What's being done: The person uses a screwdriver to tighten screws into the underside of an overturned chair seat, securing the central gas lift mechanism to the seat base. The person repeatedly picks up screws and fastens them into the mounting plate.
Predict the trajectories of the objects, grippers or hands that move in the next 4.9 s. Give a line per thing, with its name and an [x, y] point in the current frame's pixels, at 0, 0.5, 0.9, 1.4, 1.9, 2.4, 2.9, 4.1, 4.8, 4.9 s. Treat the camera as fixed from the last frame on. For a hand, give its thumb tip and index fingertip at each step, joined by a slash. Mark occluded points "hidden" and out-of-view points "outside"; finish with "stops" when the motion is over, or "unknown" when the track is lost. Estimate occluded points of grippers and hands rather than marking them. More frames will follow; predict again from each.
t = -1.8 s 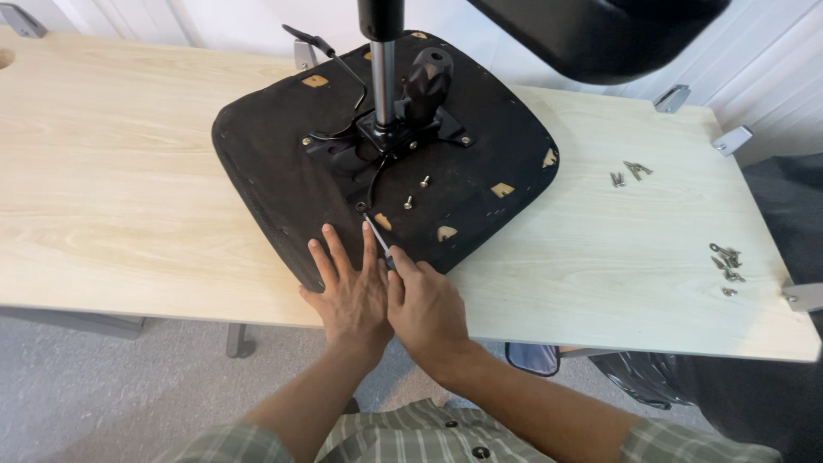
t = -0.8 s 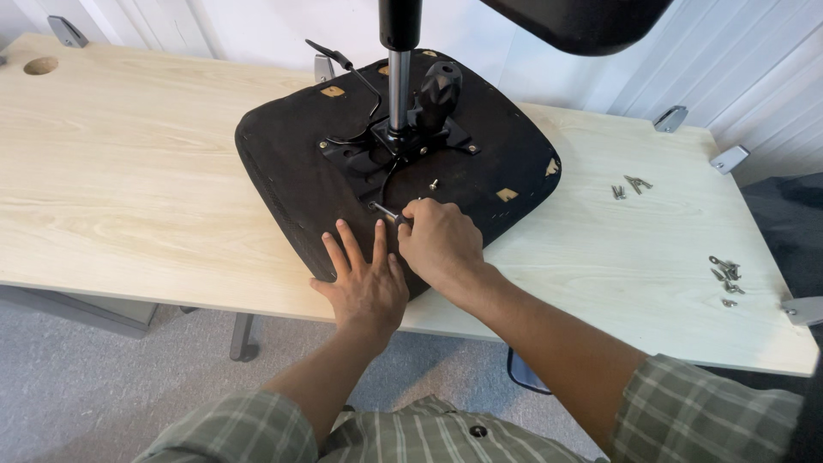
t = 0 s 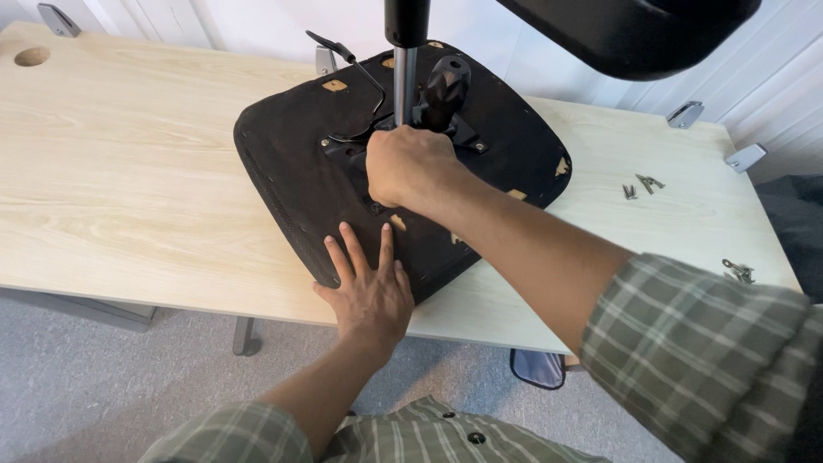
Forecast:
black-handled screwdriver: [392, 211] [384, 193] [452, 172] [440, 186] [436, 194] [431, 211] [414, 188] [409, 176] stops
small silver screw: [422, 208] [422, 208] hidden hidden hidden hidden hidden [372, 200] stops
left hand: [398, 267]/[384, 228] [399, 270]/[386, 232] [430, 218]/[420, 209] [392, 190]/[394, 192] [374, 198]/[377, 202] [376, 202]/[376, 198] [375, 215]/[375, 205] [378, 198]/[376, 199] stops
right hand: [394, 180]/[396, 175] [391, 172]/[407, 164] [451, 176]/[463, 176] [439, 198]/[446, 191] [435, 209]/[445, 202] [431, 226]/[441, 217] [428, 193]/[437, 175] [418, 179]/[428, 162] stops

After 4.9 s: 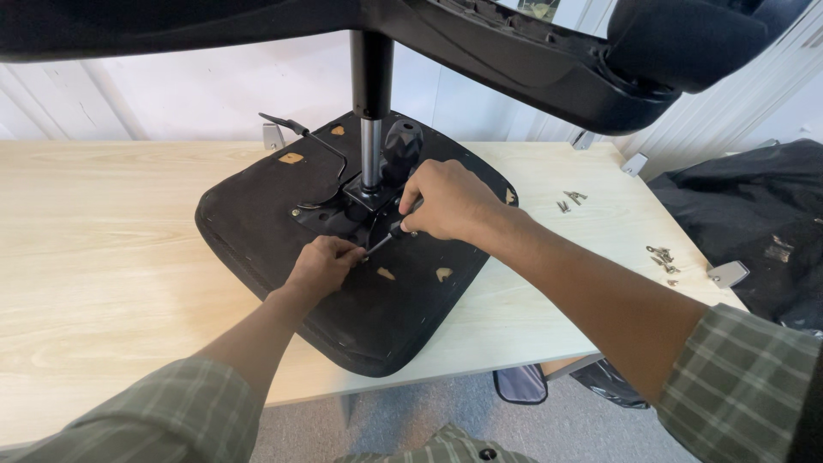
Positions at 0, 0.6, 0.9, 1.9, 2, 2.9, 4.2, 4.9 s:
black-handled screwdriver: [396, 230] [391, 232] [377, 226] [407, 238] [417, 239] [429, 266] [425, 260] [417, 272]
left hand: [363, 252]/[359, 253] [374, 264]/[371, 247] [371, 248]/[370, 238] [361, 269]/[360, 264] [359, 269]/[357, 264] [359, 255]/[356, 255] [358, 261]/[354, 252] [347, 261]/[342, 253]
right hand: [407, 229]/[408, 215] [401, 215]/[421, 221] [386, 219]/[387, 193] [422, 213]/[437, 218] [434, 218]/[445, 224] [460, 247]/[465, 262] [454, 247]/[459, 252] [442, 275]/[447, 270]

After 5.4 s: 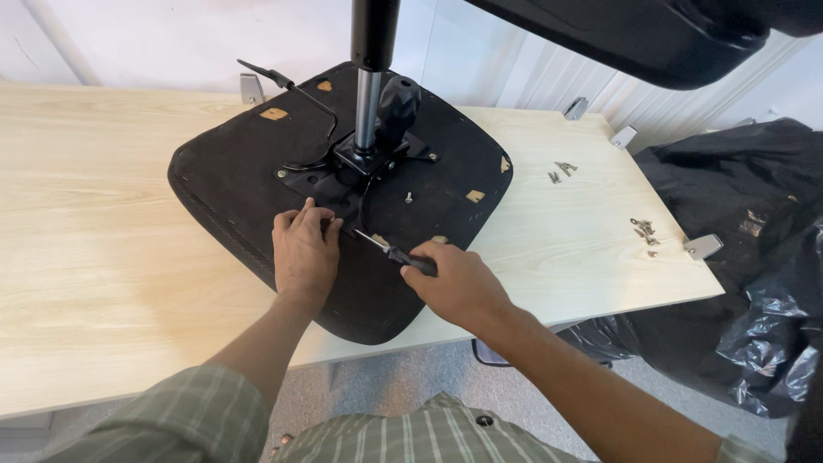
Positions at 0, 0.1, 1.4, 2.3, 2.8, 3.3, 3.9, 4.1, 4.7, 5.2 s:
black-handled screwdriver: [401, 256] [400, 254] [398, 238] [436, 242] [428, 232] [417, 227] [374, 182] [312, 145] [291, 120] [291, 113]
left hand: [338, 222]/[329, 218] [339, 222]/[329, 218] [382, 252]/[376, 216] [402, 347]/[372, 272] [412, 337]/[379, 268] [409, 284]/[352, 251] [324, 224]/[293, 195] [313, 179]/[299, 138] [299, 152]/[289, 148] [298, 150]/[290, 149]
right hand: [405, 269]/[416, 266] [401, 265]/[412, 262] [383, 246]/[386, 263] [425, 255]/[430, 269] [421, 244]/[430, 248] [412, 241]/[423, 240] [383, 192]/[389, 173] [314, 139]/[322, 122] [269, 82]/[292, 68] [271, 81]/[294, 66]

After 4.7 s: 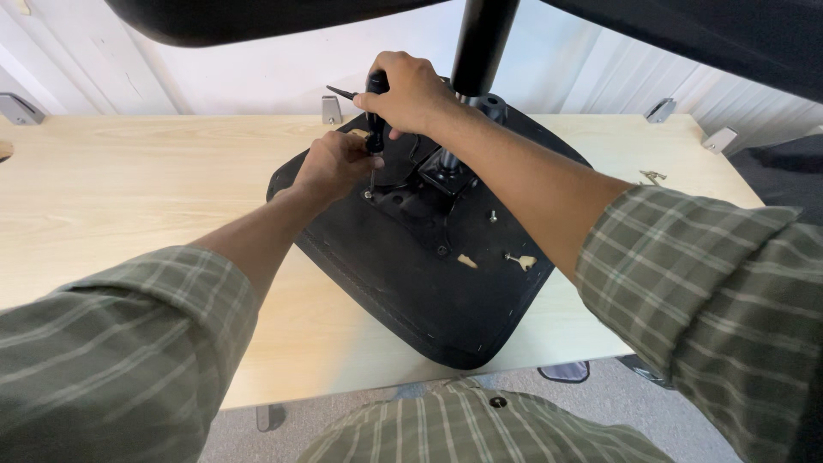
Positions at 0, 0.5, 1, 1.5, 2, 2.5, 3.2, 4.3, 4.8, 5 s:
black-handled screwdriver: [374, 134] [375, 127] [373, 130] [369, 128] [399, 142] [503, 246] [433, 213] [532, 221] [511, 227] [509, 227]
small silver screw: [511, 257] [511, 257] [511, 257] [511, 257] [511, 257] [511, 257] hidden hidden [443, 220] [444, 222]
left hand: [380, 164]/[369, 160] [380, 162]/[371, 161] [379, 160]/[367, 159] [384, 168]/[361, 162] [405, 210]/[345, 159] [441, 248]/[375, 216] [437, 243]/[376, 213] [517, 244]/[496, 240] [436, 225]/[427, 213] [441, 233]/[436, 224]
right hand: [358, 99]/[376, 83] [360, 98]/[378, 81] [348, 89]/[381, 91] [378, 126]/[373, 127] [400, 129]/[412, 111] [501, 263]/[503, 282] [448, 232]/[454, 237] [532, 235]/[532, 246] [512, 239]/[516, 252] [507, 240]/[511, 253]

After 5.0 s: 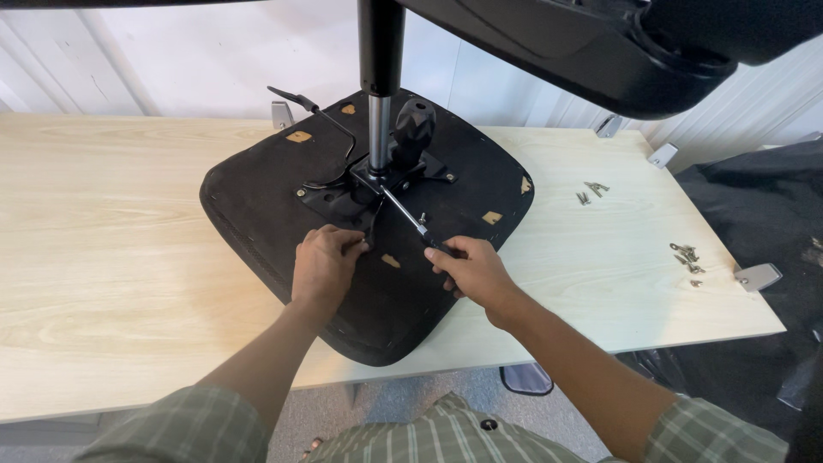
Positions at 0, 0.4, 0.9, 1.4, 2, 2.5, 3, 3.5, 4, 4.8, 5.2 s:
black-handled screwdriver: [430, 239] [424, 243] [419, 228] [399, 222] [381, 214] [370, 212] [360, 210] [363, 184] [364, 201] [359, 183] [365, 186]
left hand: [364, 243]/[361, 235] [368, 245]/[363, 242] [369, 249]/[366, 238] [370, 253]/[361, 235] [367, 249]/[360, 239] [367, 243]/[361, 240] [394, 222]/[358, 200] [378, 190]/[366, 174] [382, 181]/[345, 124] [377, 190]/[350, 120] [395, 191]/[357, 147]
right hand: [426, 252]/[433, 265] [425, 262]/[431, 271] [435, 236]/[440, 222] [415, 227]/[414, 209] [390, 213]/[396, 200] [373, 201]/[396, 206] [341, 182]/[391, 182] [359, 167]/[357, 162] [338, 162]/[378, 158] [353, 181]/[344, 157] [347, 165]/[392, 165]

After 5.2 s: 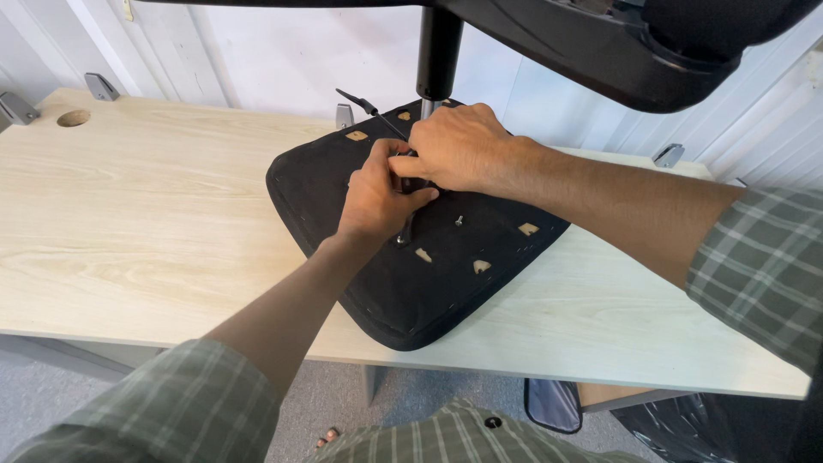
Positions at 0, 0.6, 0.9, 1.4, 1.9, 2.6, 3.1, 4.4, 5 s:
black-handled screwdriver: [410, 188] [418, 183] [429, 187] [422, 187] [419, 191] [429, 178] [421, 174] [417, 190] [408, 191]
left hand: [438, 195]/[408, 151] [437, 205]/[412, 179] [430, 209]/[417, 191] [440, 206]/[414, 176] [435, 204]/[421, 173] [433, 197]/[420, 173] [439, 204]/[412, 161] [425, 214]/[405, 166] [428, 206]/[408, 153]
right hand: [397, 166]/[438, 172] [410, 162]/[447, 161] [413, 168]/[449, 162] [408, 165]/[455, 175] [421, 178]/[436, 168] [441, 180]/[425, 166] [407, 184]/[438, 186] [398, 194]/[422, 182] [387, 190]/[402, 177]

